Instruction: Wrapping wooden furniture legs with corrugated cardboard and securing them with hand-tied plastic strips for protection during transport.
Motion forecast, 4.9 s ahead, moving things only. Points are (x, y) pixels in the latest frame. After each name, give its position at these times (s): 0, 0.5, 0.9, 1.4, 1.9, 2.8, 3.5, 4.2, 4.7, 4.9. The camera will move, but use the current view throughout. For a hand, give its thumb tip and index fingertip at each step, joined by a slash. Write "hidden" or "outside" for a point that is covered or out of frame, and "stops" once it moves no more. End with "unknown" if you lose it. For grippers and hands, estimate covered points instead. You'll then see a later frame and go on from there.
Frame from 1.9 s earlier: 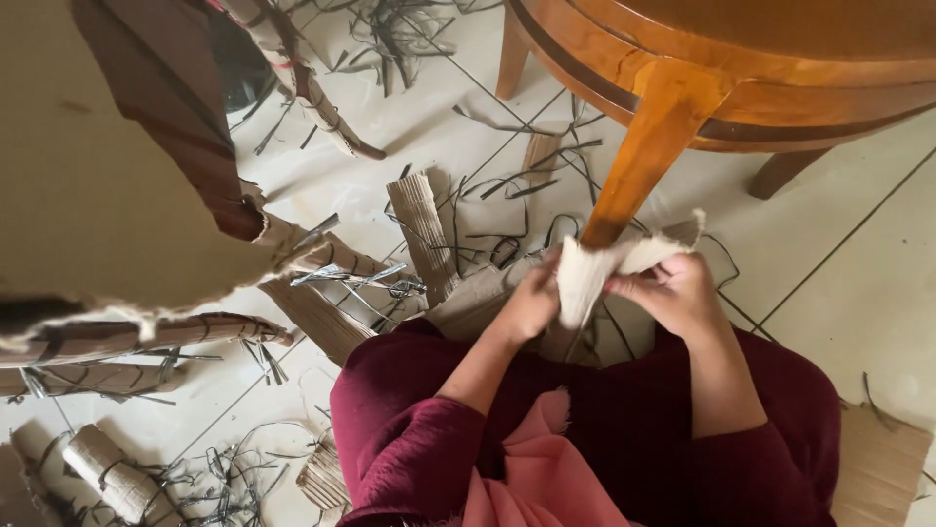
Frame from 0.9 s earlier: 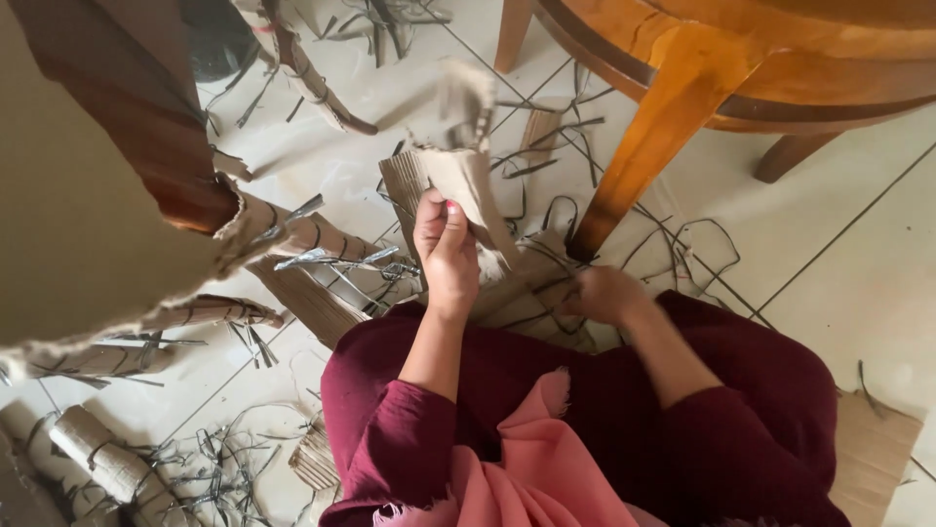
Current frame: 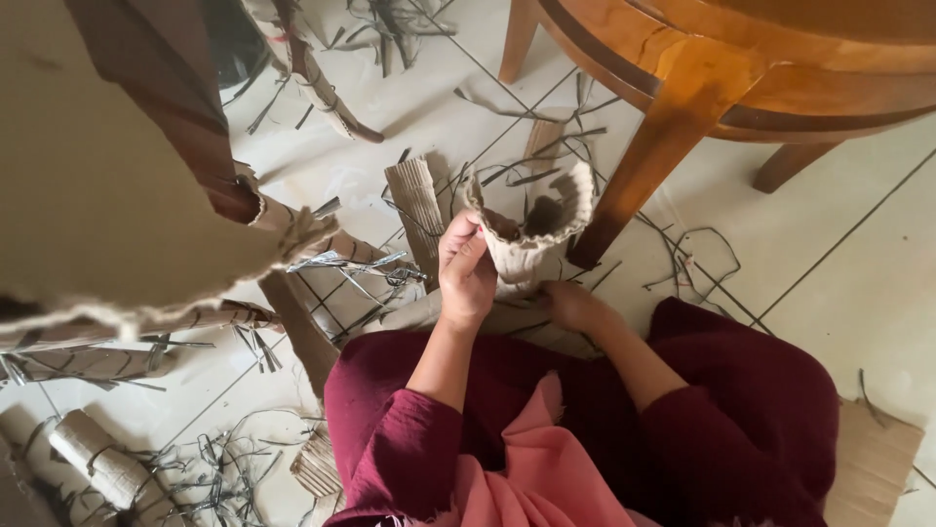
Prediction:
corrugated cardboard sheet: (526, 246) (501, 262) (461, 193) (652, 194) (622, 185) (634, 170) (628, 192) (626, 182) stops
dark grey plastic strip: hidden hidden (554, 294) (631, 286) (635, 241) (621, 211) (617, 226) (646, 253) (660, 273) (678, 257)
left hand: (481, 229)/(493, 228) (449, 220)/(474, 233) (465, 188)/(489, 199) (583, 194)/(598, 186) (593, 187)/(586, 170) (647, 228)/(607, 165) (644, 241)/(608, 184) (629, 249)/(650, 242) (638, 287)/(649, 283) (630, 301)/(644, 297)
right hand: (541, 299)/(541, 293) (553, 278)/(558, 280) (562, 332)/(574, 318) (615, 230)/(654, 249) (645, 206)/(695, 168) (636, 174)/(676, 164) (633, 201)/(670, 172) (654, 282)/(651, 253) (711, 249)/(694, 234) (686, 223)/(688, 198)

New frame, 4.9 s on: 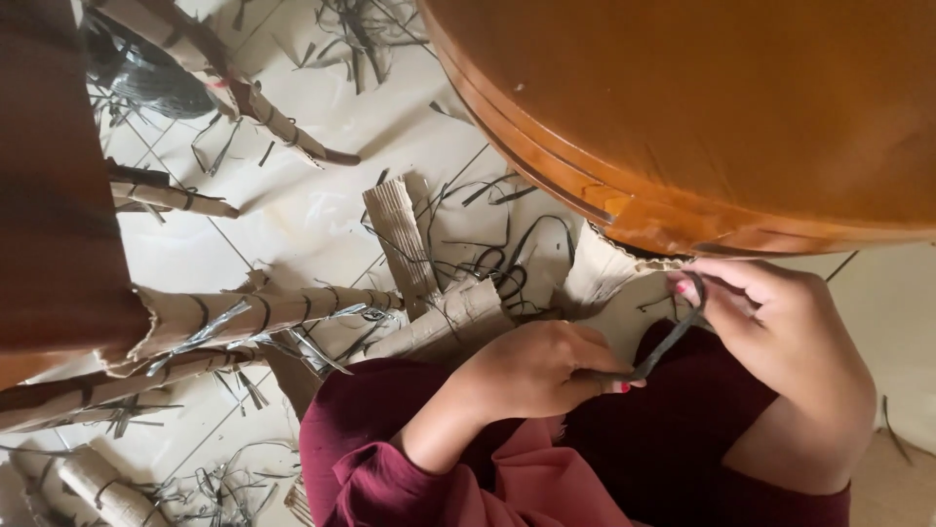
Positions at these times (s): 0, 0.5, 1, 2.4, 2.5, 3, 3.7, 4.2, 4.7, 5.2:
corrugated cardboard sheet: (601, 269) (601, 269) (606, 274) (620, 254) stops
dark grey plastic strip: (670, 338) (652, 355) (689, 287) (626, 295) (636, 293) (702, 305) (664, 297) (657, 309) (647, 292) (634, 266)
left hand: (613, 389)/(628, 385) (542, 290)/(567, 276) (584, 244)/(596, 227) (612, 293)/(615, 286) (616, 296)/(621, 289) (642, 307)/(662, 290) (632, 308)/(645, 283) (625, 324)/(641, 312) (603, 304)/(614, 296) (581, 277)/(594, 281)
right hand: (683, 293)/(687, 262) (681, 353)/(690, 257) (624, 306)/(667, 286) (610, 308)/(620, 273) (611, 302)/(616, 288) (597, 341)/(591, 326) (657, 300)/(672, 286) (680, 307)/(669, 285) (664, 294)/(658, 296) (695, 247)/(694, 286)

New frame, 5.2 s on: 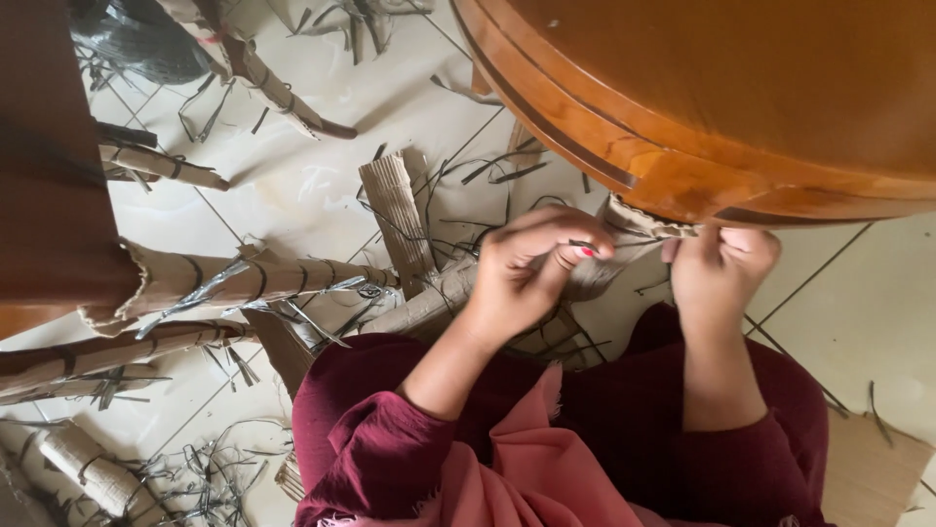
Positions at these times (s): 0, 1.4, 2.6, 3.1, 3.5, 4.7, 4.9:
dark grey plastic strip: (636, 243) (674, 250) (674, 239) (677, 234) (655, 238) stops
dark grey plastic strip: hidden hidden hidden hidden hidden (487, 235) (495, 253)
left hand: (593, 245)/(608, 249) (642, 258)/(672, 237) (660, 255)/(607, 183) (628, 230)/(606, 230) (489, 282)/(488, 249) (473, 244)/(473, 249) (482, 268)/(479, 258)
right hand: (701, 223)/(700, 262) (682, 257)/(691, 245) (685, 252)/(676, 250) (707, 231)/(735, 223) (621, 329)/(612, 309) (514, 304)/(528, 266) (492, 276)/(504, 232)

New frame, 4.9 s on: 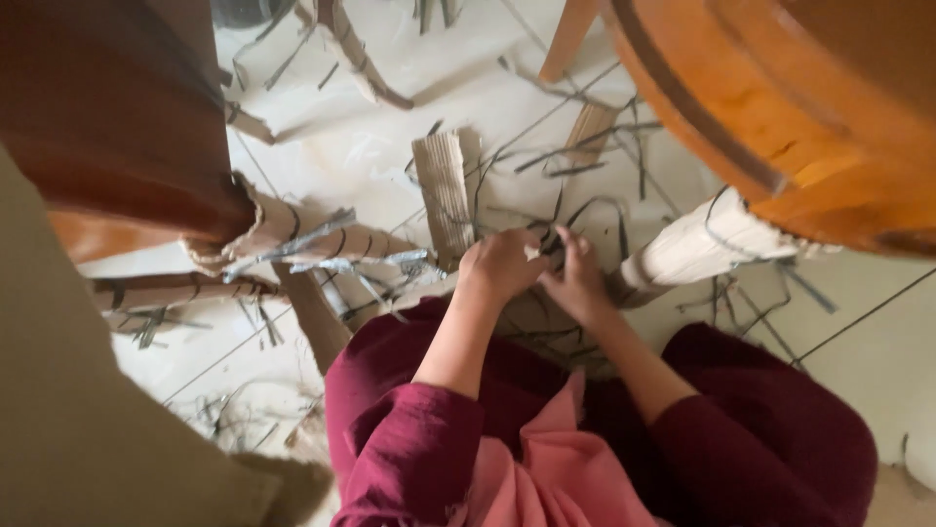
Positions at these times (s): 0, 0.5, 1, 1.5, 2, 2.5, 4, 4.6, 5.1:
dark grey plastic strip: (550, 246) (560, 248) (626, 285) (831, 333) (755, 309) (732, 257) (720, 279) (706, 273) (712, 281)
left hand: (541, 260)/(535, 250) (565, 213)/(550, 224) (589, 240)/(598, 246) (590, 252)/(580, 229) (693, 235)/(687, 201) (682, 254)/(695, 243) (733, 271)/(704, 275) (631, 251)/(634, 251) (701, 293)/(711, 294)
right hand: (541, 270)/(558, 226) (550, 265)/(549, 246) (698, 366)/(690, 364) (852, 325)/(855, 351) (770, 243)/(760, 251) (781, 264)/(787, 259) (740, 287)/(722, 294) (716, 295)/(721, 293) (732, 311)/(733, 291)

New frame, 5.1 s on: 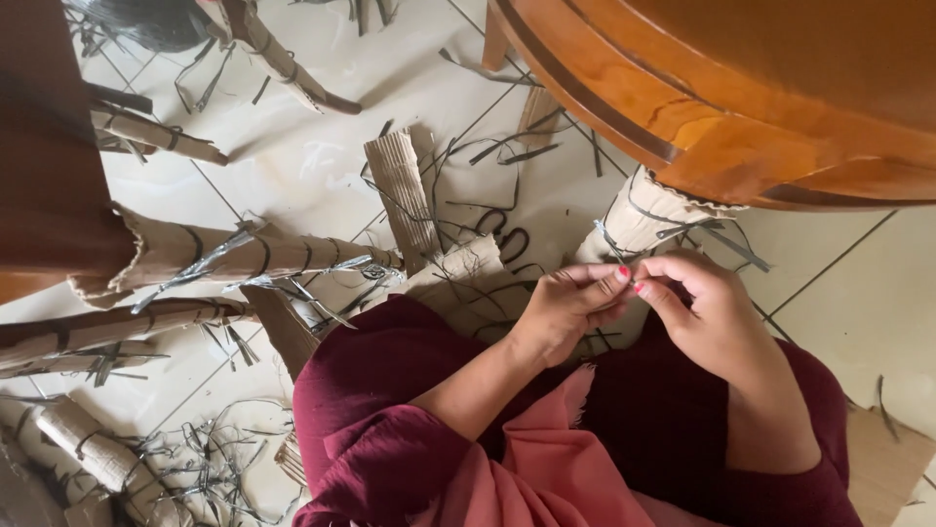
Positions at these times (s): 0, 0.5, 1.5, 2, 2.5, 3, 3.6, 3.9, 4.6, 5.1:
dark grey plastic strip: (626, 263) (617, 252) (663, 261) (683, 275) (667, 272) (649, 263) (670, 270) (659, 263) (644, 257) (645, 256)
left hand: (617, 276)/(631, 277) (591, 283)/(586, 275) (628, 279)/(647, 271) (631, 309)/(654, 258) (631, 284)/(656, 263) (632, 255)/(658, 251) (636, 274)/(655, 254) (615, 271)/(632, 251) (632, 255)/(613, 261) (601, 255)/(589, 259)
right hand: (644, 290)/(642, 271) (673, 254)/(668, 248) (677, 259)/(678, 246) (661, 287)/(674, 277) (672, 284)/(684, 264) (662, 266)/(655, 260) (657, 266)/(657, 272) (648, 257)/(653, 253) (644, 279)/(649, 264) (672, 269)/(679, 254)

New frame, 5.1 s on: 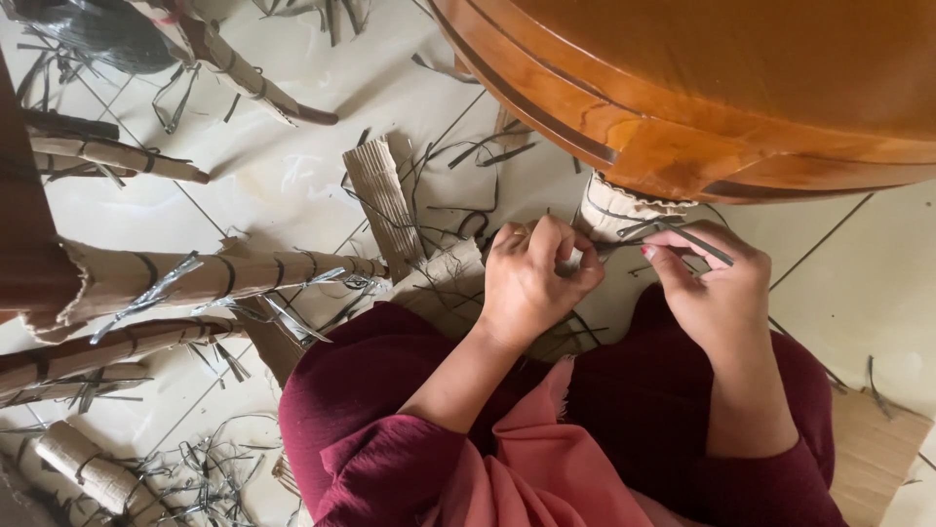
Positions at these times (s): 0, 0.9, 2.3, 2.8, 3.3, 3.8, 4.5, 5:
dark grey plastic strip: (617, 244) (585, 254) stops
dark grey plastic strip: hidden (515, 287) (653, 292) (571, 257) (576, 263) (552, 233) (553, 227) (562, 234)
left hand: (578, 246)/(565, 251) (481, 276)/(491, 264) (559, 240)/(566, 184) (554, 260)/(549, 238) (577, 273)/(577, 271) (551, 246)/(558, 237) (544, 243)/(555, 241) (555, 257)/(551, 257)
right hand: (651, 254)/(656, 240) (528, 323)/(530, 306) (668, 225)/(670, 203) (644, 240)/(654, 231) (563, 238)/(591, 233) (536, 213)/(566, 226) (535, 209)/(570, 218) (582, 235)/(587, 229)

